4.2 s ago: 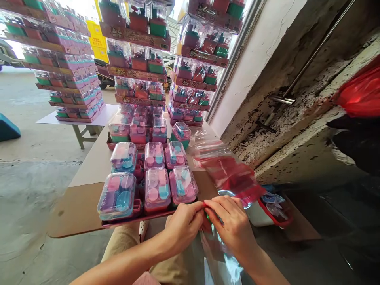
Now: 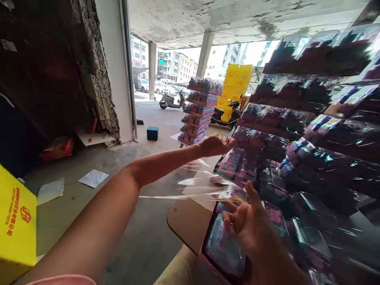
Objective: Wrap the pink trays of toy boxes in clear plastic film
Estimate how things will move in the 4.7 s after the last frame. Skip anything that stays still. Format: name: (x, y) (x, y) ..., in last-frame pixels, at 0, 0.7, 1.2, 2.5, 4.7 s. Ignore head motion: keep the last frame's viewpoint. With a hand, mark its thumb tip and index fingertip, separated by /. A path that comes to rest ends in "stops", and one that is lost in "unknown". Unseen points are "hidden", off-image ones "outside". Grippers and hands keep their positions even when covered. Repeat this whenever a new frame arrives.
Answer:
clear plastic film sheet: (193, 180) (207, 148) (246, 145) (311, 258) (273, 247)
green toy box with clear lid: (309, 211) (309, 211) (309, 211) (309, 211) (336, 207)
left hand: (226, 140)/(228, 141) (221, 62)/(222, 70) (242, 99)/(240, 104) (264, 262)/(268, 279) outside
right hand: (244, 184)/(225, 186) (219, 176)/(218, 174) (264, 173)/(260, 170) outside (337, 205)/(356, 202)

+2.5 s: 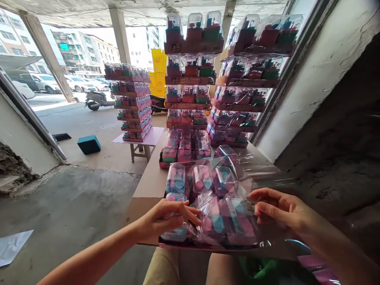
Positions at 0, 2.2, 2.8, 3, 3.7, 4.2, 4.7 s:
clear plastic film sheet: (217, 194) (204, 198) (208, 204) (207, 205) (206, 195) stops
green toy box with clear lid: (227, 160) (233, 148) (220, 159) stops
left hand: (187, 221)/(193, 231) (226, 245)/(237, 210) (223, 249)/(233, 215) (211, 240)/(222, 214) (200, 213)/(210, 192) (159, 217)/(156, 215) (167, 224)/(165, 229)
right hand: (257, 201)/(251, 197) (235, 146)/(242, 139) (246, 154)/(240, 140) (260, 202)/(259, 202) (238, 235)/(243, 229) (245, 231)/(243, 233) (247, 241)/(246, 243)

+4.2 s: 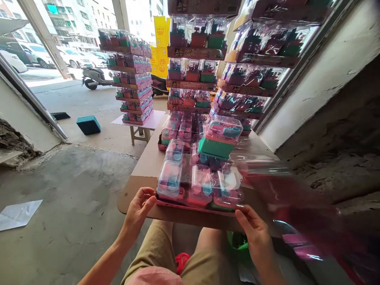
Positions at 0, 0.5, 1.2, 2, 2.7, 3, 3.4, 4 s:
left hand: (155, 194)/(152, 192) (162, 200)/(161, 204) (161, 203)/(162, 200) (163, 204)/(163, 201) (162, 205)/(163, 205) (162, 204)/(161, 199) stops
right hand: (238, 210)/(234, 212) (238, 219)/(236, 221) (236, 220)/(234, 216) (234, 216)/(233, 219) (232, 214)/(233, 218) (231, 214)/(232, 218) stops

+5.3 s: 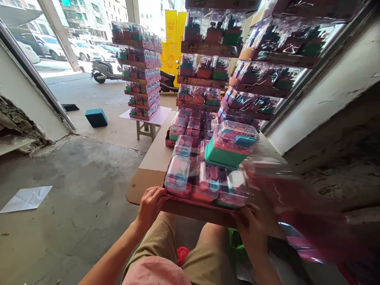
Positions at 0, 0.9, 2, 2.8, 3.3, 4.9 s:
clear plastic film sheet: (208, 172) (208, 173) (204, 171) (195, 172) (197, 175) (199, 190)
pink tray of toy boxes: (207, 174) (207, 175) (204, 174) (196, 177) (196, 180) (201, 194)
green toy box with clear lid: (231, 144) (231, 144) (231, 144) (226, 152) (225, 153) (219, 174)
left hand: (167, 194)/(167, 195) (165, 192)/(164, 197) (161, 188)/(161, 182) (162, 187)/(153, 179) (192, 210)/(174, 196) (157, 215)/(156, 197)
right hand: (234, 212)/(237, 209) (234, 211)/(234, 208) (227, 210)/(229, 211) (211, 221)/(212, 222) (211, 221)/(213, 221) (224, 254)/(218, 243)

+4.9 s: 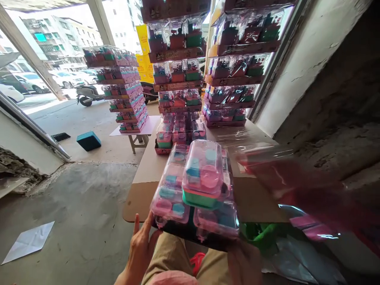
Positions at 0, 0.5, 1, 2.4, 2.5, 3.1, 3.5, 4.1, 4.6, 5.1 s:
clear plastic film sheet: (195, 192) (198, 197) (201, 174) (200, 176) (199, 176) (200, 176) (198, 178) stops
pink tray of toy boxes: (195, 196) (199, 201) (200, 179) (197, 176) stops
green toy box with clear lid: (202, 173) (195, 173) (183, 148) (184, 144) stops
left hand: (158, 228)/(154, 210) (183, 254)/(168, 228) (155, 182)/(166, 181) (165, 189)/(163, 198) (165, 189)/(163, 198) (168, 206)/(165, 208) (168, 218)/(164, 224) (166, 217)/(160, 227) (162, 213)/(158, 221) (163, 212)/(159, 220)
right hand: (230, 255)/(223, 244) (258, 174)/(246, 169) (248, 196)/(238, 191) (240, 208)/(240, 214) (239, 208)/(240, 214) (242, 211)/(243, 216) (179, 231)/(178, 220) (164, 224)/(168, 223) (175, 237)/(177, 240) unknown

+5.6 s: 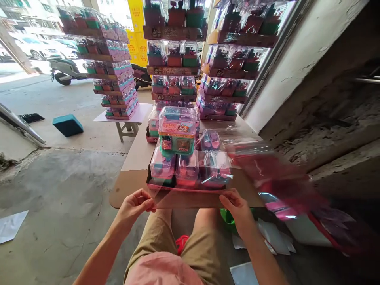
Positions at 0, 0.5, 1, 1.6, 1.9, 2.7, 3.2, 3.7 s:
left hand: (157, 200)/(152, 203) (155, 193)/(153, 200) (154, 190)/(155, 195) (156, 186)/(156, 192) (156, 186)/(155, 193) (153, 187)/(151, 187) (152, 186)/(156, 185) (157, 185)/(158, 188)
right hand: (220, 195)/(219, 198) (219, 195)/(220, 200) (219, 194)/(221, 199) (217, 191)/(220, 197) (217, 191)/(220, 197) (220, 190)/(226, 196) (212, 203)/(208, 197) (208, 212)/(202, 197)

